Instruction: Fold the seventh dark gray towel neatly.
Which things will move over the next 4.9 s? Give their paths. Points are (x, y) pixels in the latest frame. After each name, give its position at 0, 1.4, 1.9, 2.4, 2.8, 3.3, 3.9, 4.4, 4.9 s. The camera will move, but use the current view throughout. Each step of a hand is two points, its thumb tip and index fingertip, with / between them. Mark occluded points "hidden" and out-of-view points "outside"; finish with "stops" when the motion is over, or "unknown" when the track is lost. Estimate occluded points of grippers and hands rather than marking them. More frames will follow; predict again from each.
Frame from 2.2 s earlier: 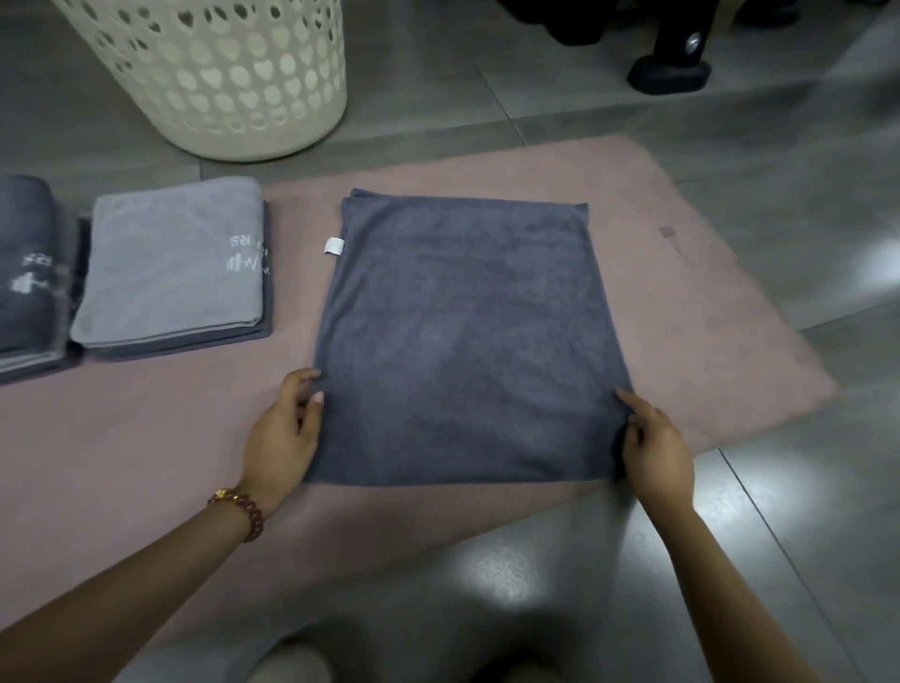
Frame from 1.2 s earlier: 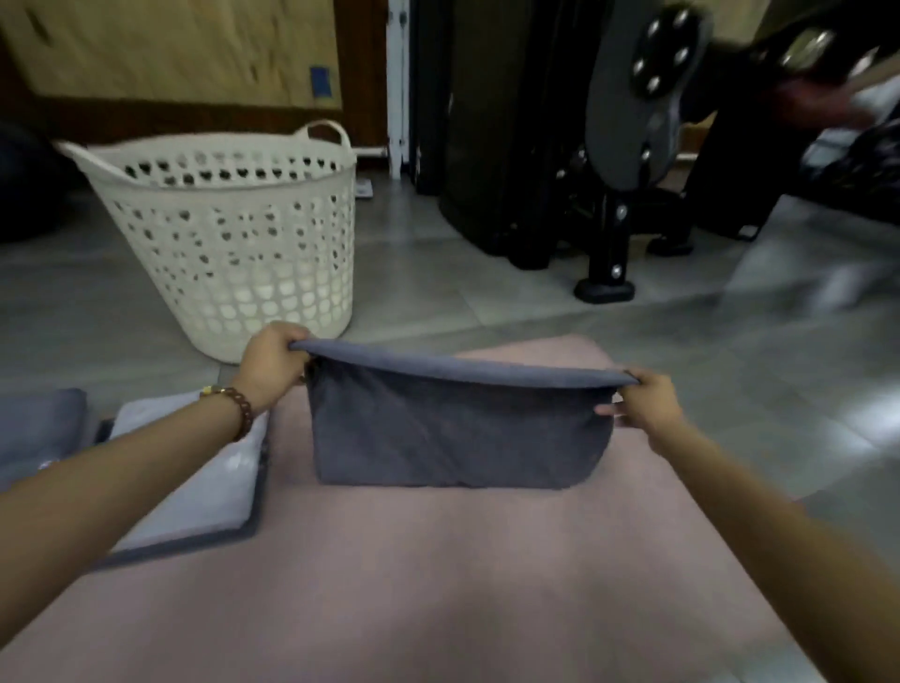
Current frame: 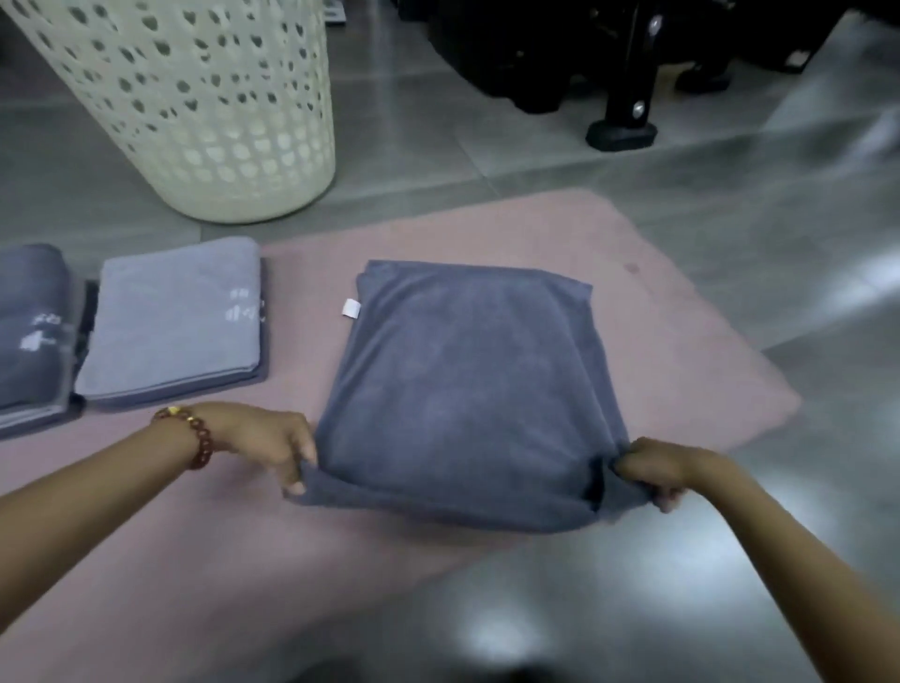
dark gray towel: (471, 394) (478, 385) (478, 385) (478, 377) (474, 369) (474, 359) stops
left hand: (298, 495)/(297, 500) (368, 290)/(365, 287) (342, 284)/(344, 280) (401, 314)/(401, 297) (384, 317)/(362, 320) (366, 280)/(361, 284) (366, 284)/(352, 294) (361, 363)/(345, 357) (339, 357)/(328, 350)
right hand: (627, 469)/(635, 483) (594, 311)/(590, 310) (595, 312)/(603, 307) (564, 327)/(572, 315) (593, 337)/(610, 344) (598, 301)/(598, 318) (608, 331)/(604, 352) (609, 364)/(613, 372) (626, 376)/(636, 373)

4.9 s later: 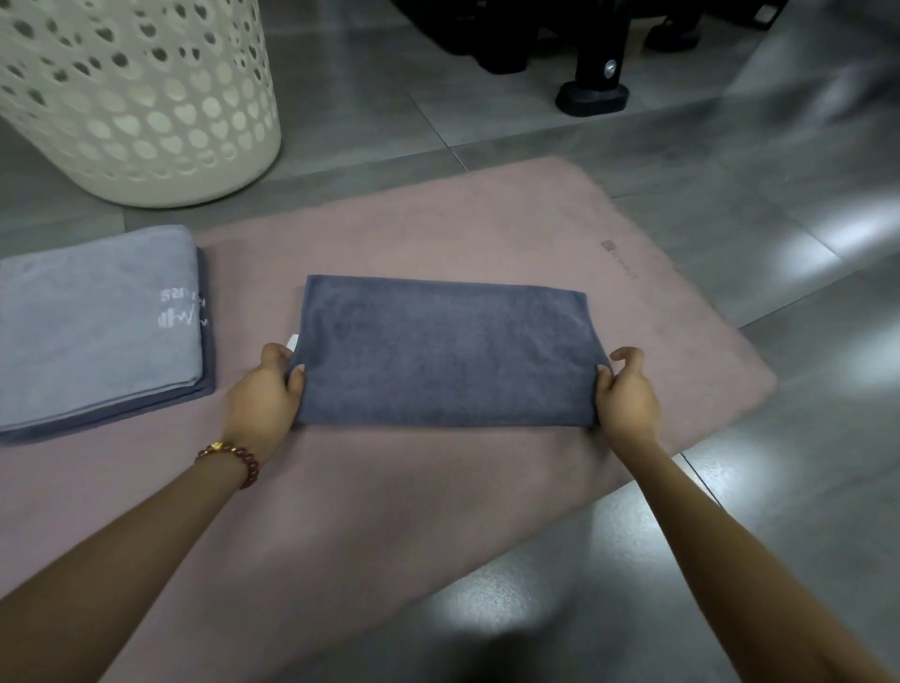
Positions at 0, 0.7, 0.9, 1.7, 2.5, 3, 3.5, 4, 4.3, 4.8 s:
dark gray towel: (447, 353) (450, 391) (447, 394) (448, 393) (384, 386) (374, 388) stops
left hand: (294, 364)/(281, 355) (383, 394)/(371, 351) (365, 354)/(351, 310) (372, 444)/(366, 397) (331, 387)/(314, 348) (322, 384)/(303, 396) (324, 377)/(318, 346) (323, 373)/(309, 328) (312, 404)/(302, 359) (310, 419)/(313, 374)
right hand: (607, 367)/(617, 362) (516, 385)/(527, 341) (543, 353)/(564, 320) (583, 435)/(603, 451) (341, 511)/(351, 425) (386, 481)/(381, 416) (387, 419)/(395, 366) (374, 410)/(385, 355) (374, 443)/(382, 397) (372, 400)/(390, 359)

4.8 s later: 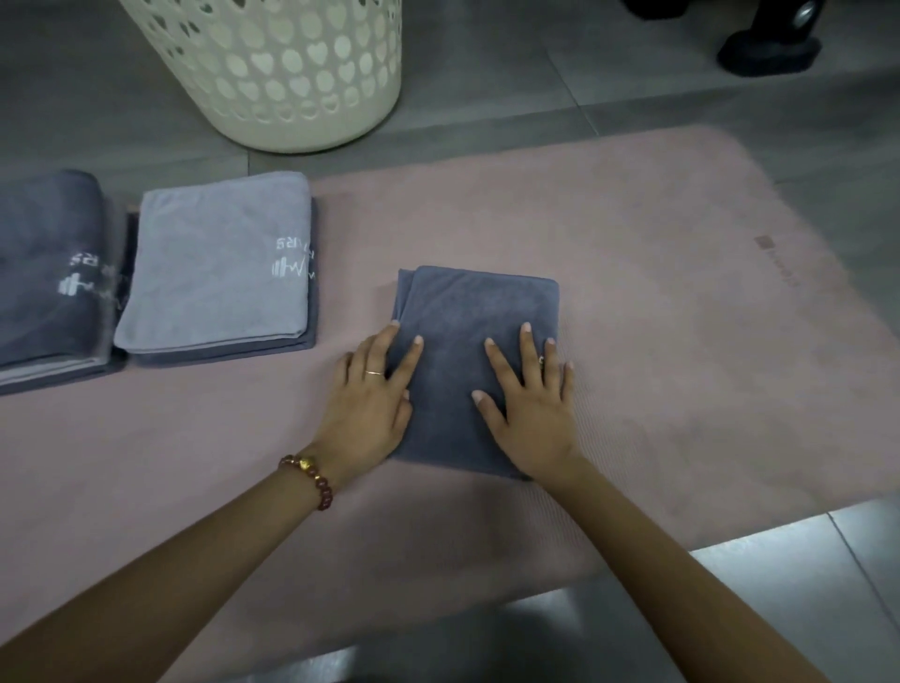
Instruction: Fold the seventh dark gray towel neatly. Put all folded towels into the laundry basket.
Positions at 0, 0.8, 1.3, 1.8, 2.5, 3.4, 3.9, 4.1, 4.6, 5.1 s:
dark gray towel: (471, 369) (453, 353) (213, 263) (217, 260) (179, 137) hidden outside outside outside outside
towel stack with light gray top: (221, 266) (221, 266) hidden hidden (206, 230) hidden outside outside outside hidden
left hand: (405, 392)/(412, 345) (397, 378)/(400, 320) (162, 319)/(148, 275) (188, 317)/(160, 264) (125, 149)/(126, 112) unknown
right hand: (472, 385)/(493, 342) (498, 364)/(493, 288) (248, 288)/(261, 241) (254, 301)/(264, 238) (235, 136)/(204, 87) unknown

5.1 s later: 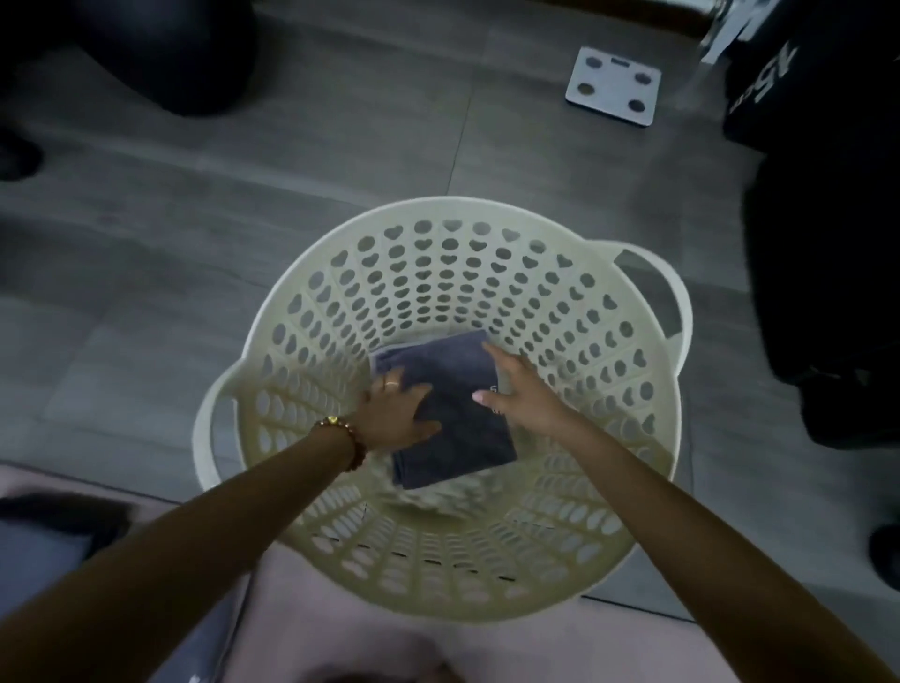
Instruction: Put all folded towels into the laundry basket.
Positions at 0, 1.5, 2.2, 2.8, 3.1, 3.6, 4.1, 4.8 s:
dark gray towel: (447, 407) hidden hidden hidden hidden (347, 400) hidden hidden
dark and light gray towel stack: (204, 641) (160, 644) (113, 666) outside outside (490, 406) (450, 396) (409, 450)
left hand: (445, 419)/(435, 375) outside/(78, 667) outside outside outside (432, 463)/(432, 392) (427, 442)/(405, 405) (87, 482)/(132, 466)
right hand: (472, 392)/(486, 343) outside/(176, 640) outside/(126, 633) outside outside (536, 411)/(527, 333) (502, 391)/(508, 348) (251, 498)/(216, 456)

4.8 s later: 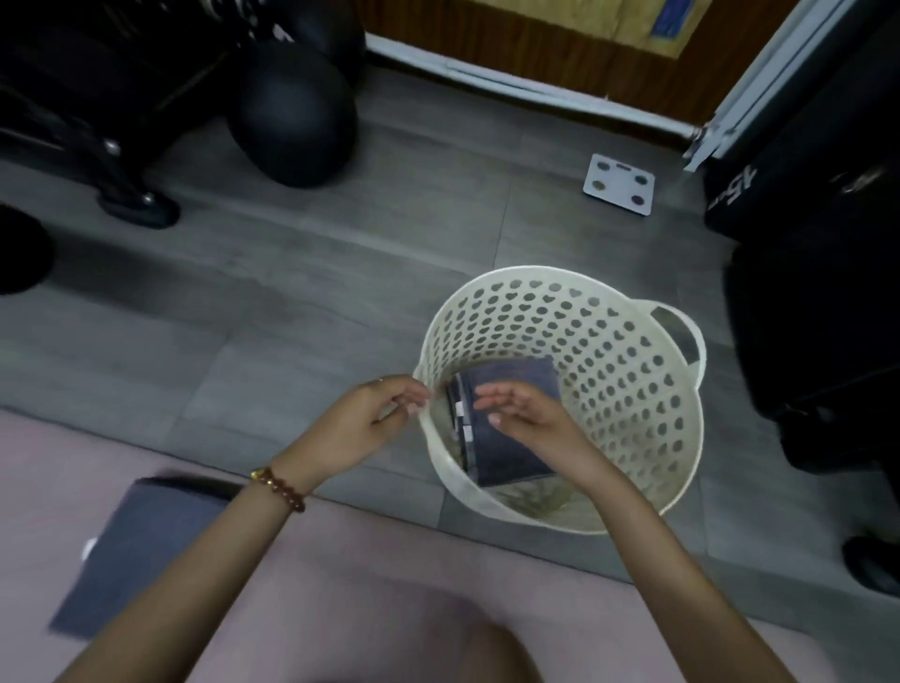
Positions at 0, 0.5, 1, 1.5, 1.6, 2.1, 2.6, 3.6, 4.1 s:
dark gray towel stack: (134, 549) (134, 549) (166, 558) (171, 554) (169, 553) (193, 524) (378, 340) (549, 384) (522, 391)
left hand: (412, 407)/(432, 401) (110, 605)/(120, 569) (124, 623)/(125, 547) (129, 609)/(122, 553) (136, 606)/(124, 551) (166, 598)/(163, 545) (293, 438)/(320, 365) (548, 425)/(521, 389) (499, 422)/(515, 368)
right hand: (491, 422)/(478, 397) (225, 569)/(216, 533) (171, 624)/(174, 570) (161, 613)/(169, 565) (156, 610)/(167, 559) (197, 546)/(177, 498) (398, 350)/(377, 287) (601, 400)/(587, 366) (551, 419)/(541, 384)

